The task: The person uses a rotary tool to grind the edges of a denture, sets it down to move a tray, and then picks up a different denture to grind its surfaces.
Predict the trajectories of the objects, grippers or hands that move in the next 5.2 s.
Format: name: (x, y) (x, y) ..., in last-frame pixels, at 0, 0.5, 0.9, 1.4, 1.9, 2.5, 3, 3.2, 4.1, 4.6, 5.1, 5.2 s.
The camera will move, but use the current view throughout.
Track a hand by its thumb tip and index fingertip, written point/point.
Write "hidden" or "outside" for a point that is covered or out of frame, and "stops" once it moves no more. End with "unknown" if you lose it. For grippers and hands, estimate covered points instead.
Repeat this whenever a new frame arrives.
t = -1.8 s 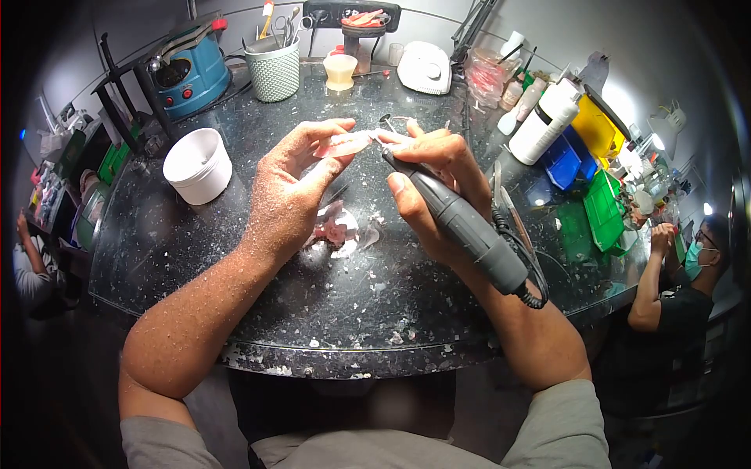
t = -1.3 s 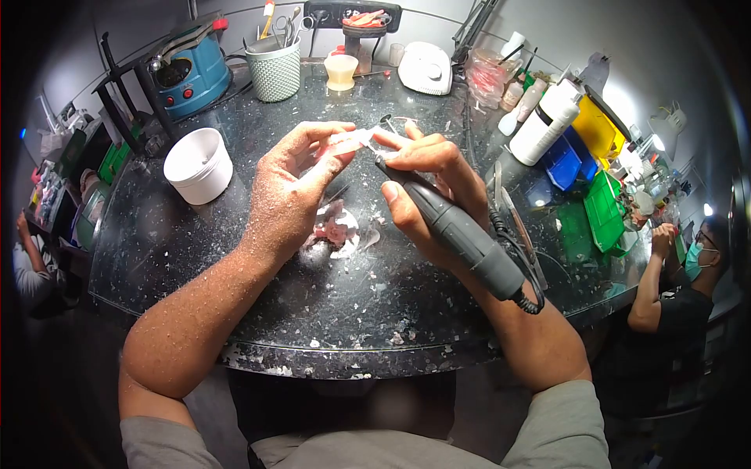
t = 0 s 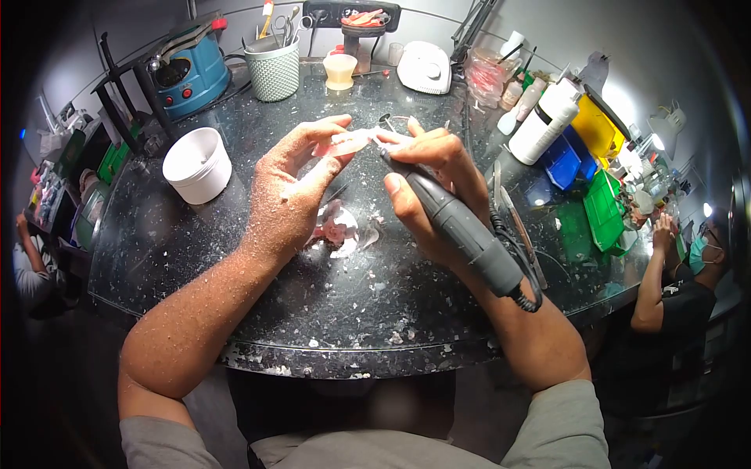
left hand: (349, 152)/(350, 133) (340, 155)/(345, 131) (336, 158)/(342, 133) (337, 157)/(341, 134) (337, 161)/(342, 134) (335, 164)/(341, 136) (341, 163)/(341, 136) (342, 163)/(340, 136) (350, 158)/(344, 138) stops

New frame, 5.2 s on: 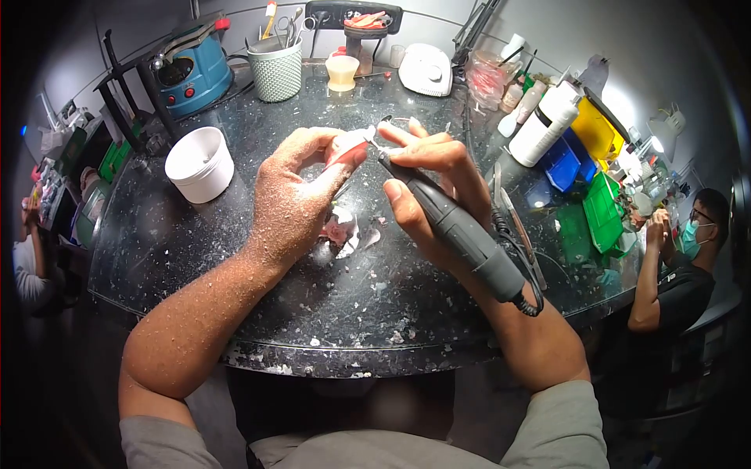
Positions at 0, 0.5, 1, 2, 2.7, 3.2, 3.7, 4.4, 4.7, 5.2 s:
gray corded rotary tool: (455, 231) (452, 231) (446, 234) stops
left hand: (356, 159)/(349, 140) (364, 163)/(354, 153) (360, 166)/(356, 159) (351, 168)/(351, 159) (356, 164)/(346, 156) (346, 165)/(343, 151) (344, 169)/(344, 149) (351, 165)/(347, 150) stops
right hand: (388, 185)/(396, 155) (383, 187)/(391, 159) (380, 193)/(384, 162) (371, 203)/(373, 174) (377, 200)/(375, 174) (380, 196)/(379, 170) (374, 202)/(380, 171) (375, 199)/(381, 167) stops

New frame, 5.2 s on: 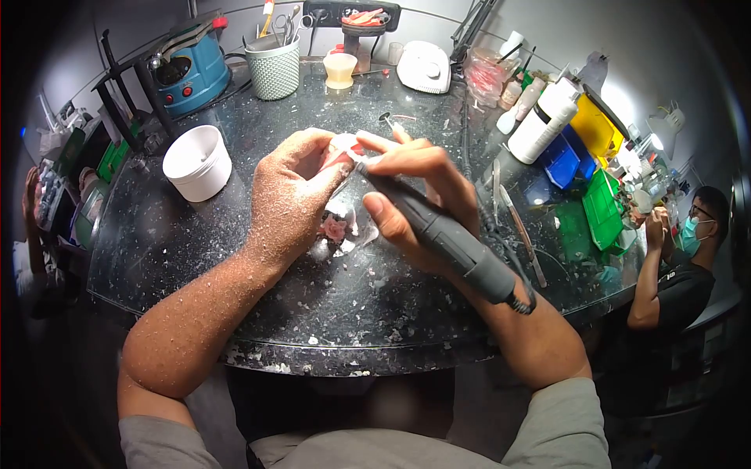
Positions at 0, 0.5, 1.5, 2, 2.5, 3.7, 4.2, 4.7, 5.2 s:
pink denture: (344, 148) (368, 157) (360, 151) (359, 149) (356, 147) stops
gray corded rotary tool: (442, 236) (451, 209) (457, 213) (456, 213) (452, 216) (443, 222) (440, 223) (445, 221) (449, 221)
left hand: (352, 158)/(346, 147) (373, 163)/(371, 141) (362, 152)/(362, 137) (361, 154)/(358, 137) (359, 153)/(356, 136) (350, 157)/(350, 134) stops
right hand: (368, 196)/(375, 161) (393, 160)/(398, 129) (388, 166)/(391, 143) (385, 169)/(388, 144) (381, 174)/(382, 149) (366, 188)/(370, 159) (363, 192)/(367, 162) (369, 188)/(373, 160) (374, 183)/(380, 155)

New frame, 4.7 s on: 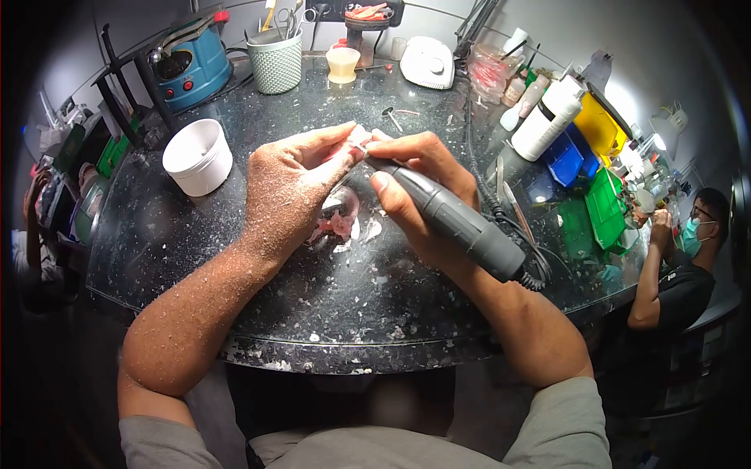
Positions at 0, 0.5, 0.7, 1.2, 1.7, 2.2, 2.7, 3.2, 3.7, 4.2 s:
right hand: (373, 182)/(377, 154) (378, 177)/(384, 149) (376, 177)/(382, 150) (379, 179)/(383, 149) (378, 182)/(383, 150) (380, 179)/(385, 147) (379, 182)/(382, 147) (387, 176)/(389, 146) (388, 174)/(395, 143) (383, 181)/(386, 149)

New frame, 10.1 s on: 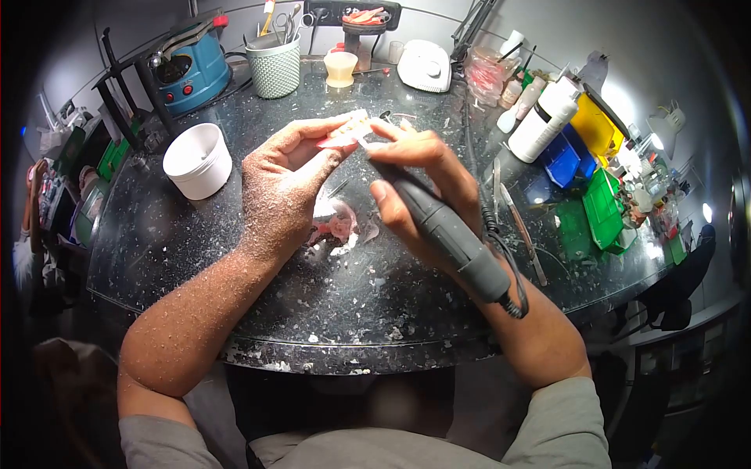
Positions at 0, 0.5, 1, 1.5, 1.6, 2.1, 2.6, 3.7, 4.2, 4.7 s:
gray corded rotary tool: (442, 230) (447, 229) (444, 224) (451, 226) (448, 225) (450, 225) (456, 221) (447, 222) (452, 222) (444, 227)

